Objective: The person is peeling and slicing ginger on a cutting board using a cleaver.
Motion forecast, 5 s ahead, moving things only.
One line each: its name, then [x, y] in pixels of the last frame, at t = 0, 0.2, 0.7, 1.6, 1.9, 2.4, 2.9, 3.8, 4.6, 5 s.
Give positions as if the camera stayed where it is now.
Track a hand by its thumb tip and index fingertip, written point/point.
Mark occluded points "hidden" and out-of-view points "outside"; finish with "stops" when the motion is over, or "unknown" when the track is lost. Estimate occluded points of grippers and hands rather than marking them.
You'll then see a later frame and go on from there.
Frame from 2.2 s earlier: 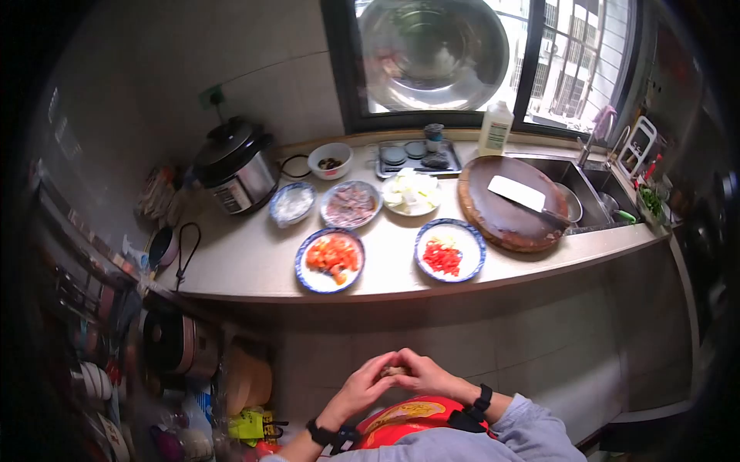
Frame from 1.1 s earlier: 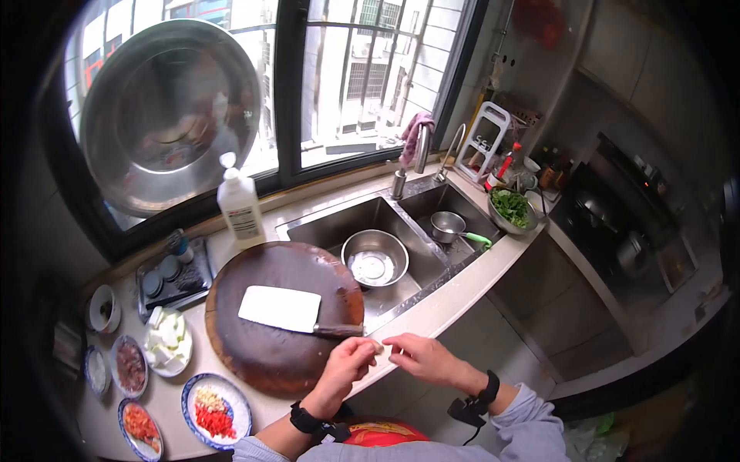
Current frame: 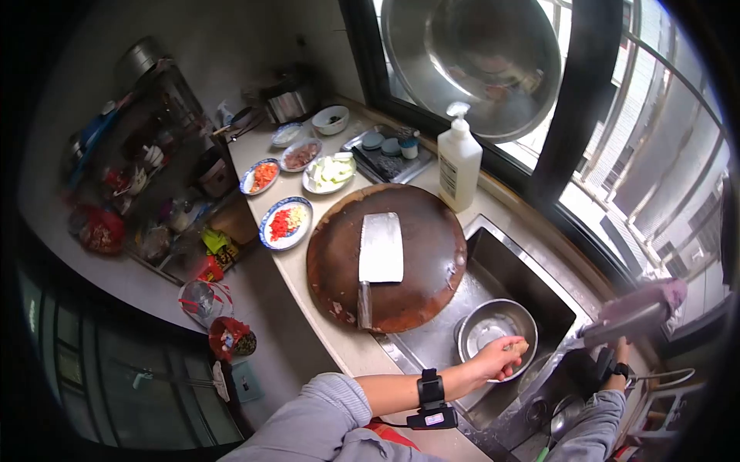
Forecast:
piece of ginger: [517, 348] hidden hidden [510, 348] [491, 348] [462, 337] [446, 346] [451, 367] [458, 359] [452, 365]
steel cleaver: [378, 261] [378, 261] [378, 261] [378, 261] [378, 261] [378, 261] [382, 258] [471, 372] [479, 365] [466, 375]
left hand: [524, 346]/[526, 338] [539, 343]/[538, 336] [523, 341]/[528, 348] [512, 350]/[517, 341] [490, 342]/[496, 341] [465, 346]/[465, 329] [444, 353]/[451, 331] [464, 382]/[471, 365] [473, 368]/[470, 354] [467, 383]/[473, 363]
right hand: [617, 325]/[618, 328] [610, 331]/[611, 331] [509, 361]/[523, 333] [568, 351]/[568, 347] [626, 318]/[628, 311] [615, 329]/[617, 321] [356, 302]/[369, 275] [470, 421]/[475, 420] [479, 412]/[480, 416] [473, 421]/[476, 424]

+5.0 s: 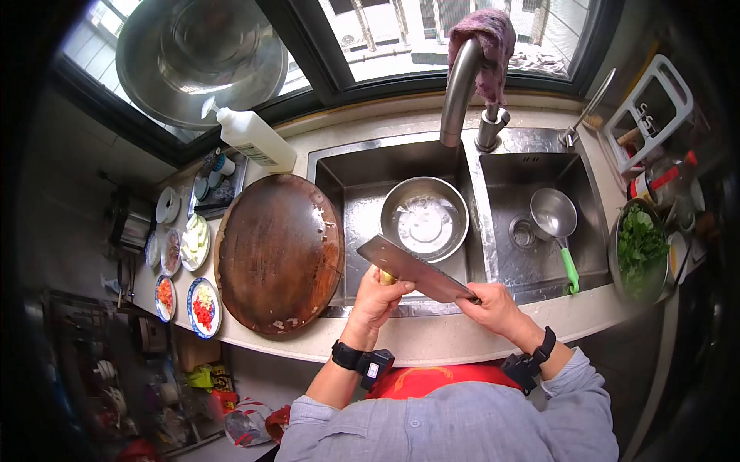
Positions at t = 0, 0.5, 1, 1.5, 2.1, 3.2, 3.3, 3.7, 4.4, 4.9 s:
piece of ginger: [387, 277] [393, 272] [398, 274] [401, 273] [404, 275] [403, 274] [402, 278] [405, 272] [413, 266] [409, 262]
steel cleaver: [416, 271] [421, 261] [422, 261] [423, 264] [425, 262] [419, 260] [420, 263] [419, 263] [410, 287] [413, 284]
left hand: [415, 278]/[403, 258] [422, 271]/[411, 254] [424, 270]/[414, 261] [424, 269]/[413, 257] [422, 271]/[415, 262] [420, 269]/[411, 258] [424, 275]/[417, 261] [423, 269]/[414, 255] [404, 267]/[412, 251] [383, 266]/[400, 258]
right hand: [461, 298]/[469, 298] [468, 292]/[471, 291] [469, 291]/[472, 289] [472, 293]/[475, 291] [476, 292]/[479, 291] [470, 288]/[474, 288] [471, 290]/[474, 288] [470, 289]/[469, 282] [471, 294]/[463, 281] [466, 282]/[462, 273]

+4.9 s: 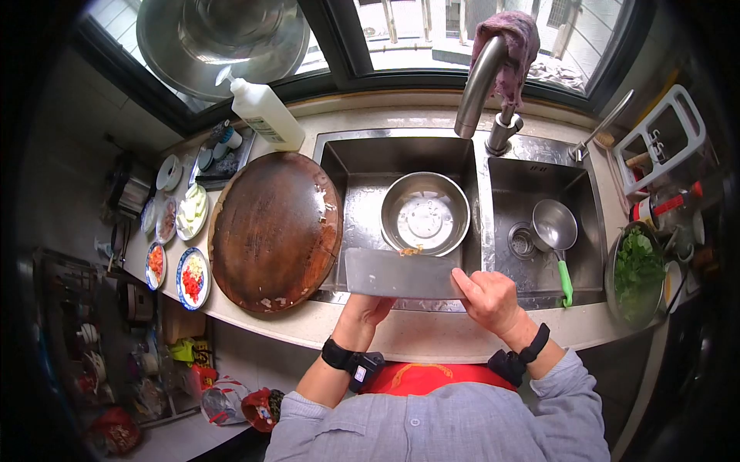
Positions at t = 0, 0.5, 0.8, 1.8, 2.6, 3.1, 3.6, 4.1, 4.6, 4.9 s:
piece of ginger: [407, 253] [390, 256] [379, 271] [384, 266] [401, 261] [406, 269] [390, 276] [389, 275] [390, 278] [395, 271]
steel cleaver: [408, 276] [419, 241] [406, 260] [408, 254] [406, 279] [426, 238] [411, 264] [406, 271] [411, 271] [413, 260]
left hand: [380, 254]/[398, 248] [393, 265]/[392, 240] [402, 268]/[400, 247] [405, 260]/[396, 255] [400, 258]/[405, 252] [420, 267]/[411, 239] [414, 276]/[411, 244] [415, 279]/[409, 248] [418, 279]/[412, 250] [418, 270]/[406, 247]
right hand: [462, 280]/[459, 270] [469, 277]/[462, 263] [459, 294]/[454, 285] [455, 291]/[454, 283] [467, 300]/[461, 283] [465, 283]/[462, 271] [464, 296]/[461, 288] [461, 298]/[458, 291] [462, 299]/[459, 293] [459, 292]/[459, 287]

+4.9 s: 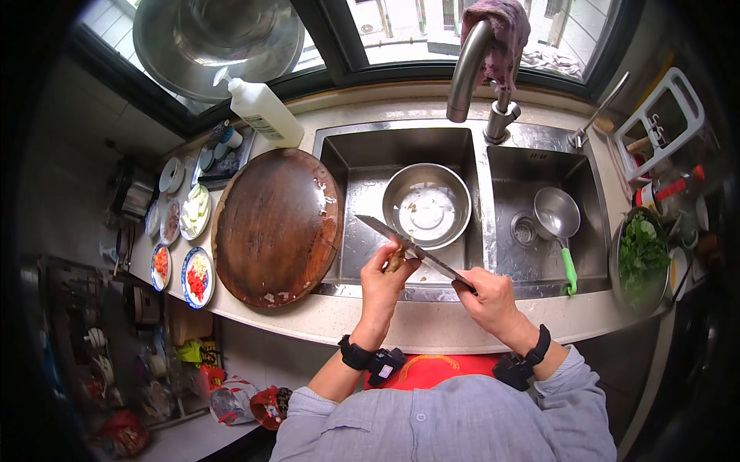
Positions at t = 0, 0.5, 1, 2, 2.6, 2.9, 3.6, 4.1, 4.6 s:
piece of ginger: [395, 261] [394, 260] [400, 249] [392, 246] [403, 251] [394, 252] [382, 270] [392, 270] [393, 268]
steel cleaver: [413, 249] [411, 251] [399, 272] [421, 237] [414, 253] [406, 271] [410, 267] [420, 260] [424, 254]
left hand: [419, 260]/[406, 237] [417, 258]/[407, 242] [391, 253]/[400, 239] [389, 246]/[381, 232] [399, 252]/[397, 236] [395, 250]/[401, 233] [407, 273]/[393, 249] [417, 268]/[402, 245] [422, 271]/[407, 249]
right hand: [460, 280]/[460, 275] [460, 283]/[455, 268] [460, 286]/[453, 272] [468, 277]/[463, 261] [469, 284]/[463, 268] [467, 288]/[459, 277] [464, 294]/[461, 284] [466, 290]/[462, 281] [465, 292]/[469, 288]

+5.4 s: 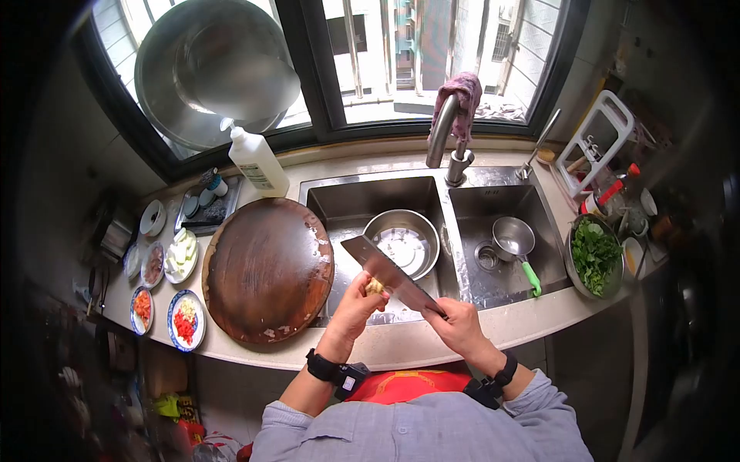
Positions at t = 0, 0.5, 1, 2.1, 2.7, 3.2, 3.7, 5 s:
piece of ginger: [375, 286] [360, 294] [371, 287] [369, 299] [362, 299] [378, 292] [404, 294] [393, 285]
steel cleaver: [392, 275] [380, 283] [391, 274] [387, 295] [379, 285] [399, 277] [422, 282] [410, 279]
left hand: [390, 293]/[386, 275] [382, 298]/[380, 278] [395, 294]/[385, 263] [383, 302]/[380, 274] [375, 304]/[373, 293] [396, 293]/[387, 277] [428, 298]/[423, 281] [408, 288]/[395, 261]
right hand: [426, 308]/[430, 305] [419, 317]/[422, 313] [431, 303]/[430, 299] [434, 315]/[432, 308] [420, 316]/[423, 312] [436, 307]/[439, 305] [464, 303]/[463, 299] [453, 298]/[451, 293]

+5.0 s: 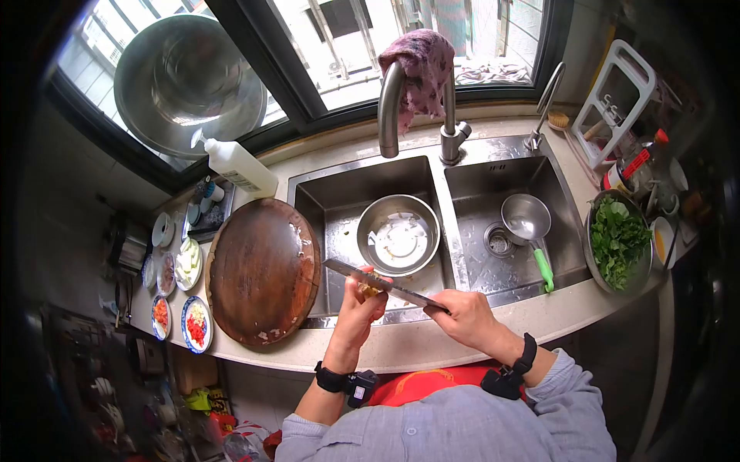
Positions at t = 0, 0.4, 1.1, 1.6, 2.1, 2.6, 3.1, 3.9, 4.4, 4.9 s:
left hand: [384, 293]/[371, 263] [375, 289]/[370, 259] [382, 288]/[369, 270] [383, 285]/[370, 271] [386, 286]/[373, 272] [386, 289]/[376, 275] [394, 289]/[379, 265] [392, 289]/[378, 267] [390, 287]/[378, 268] [397, 289]/[383, 273]

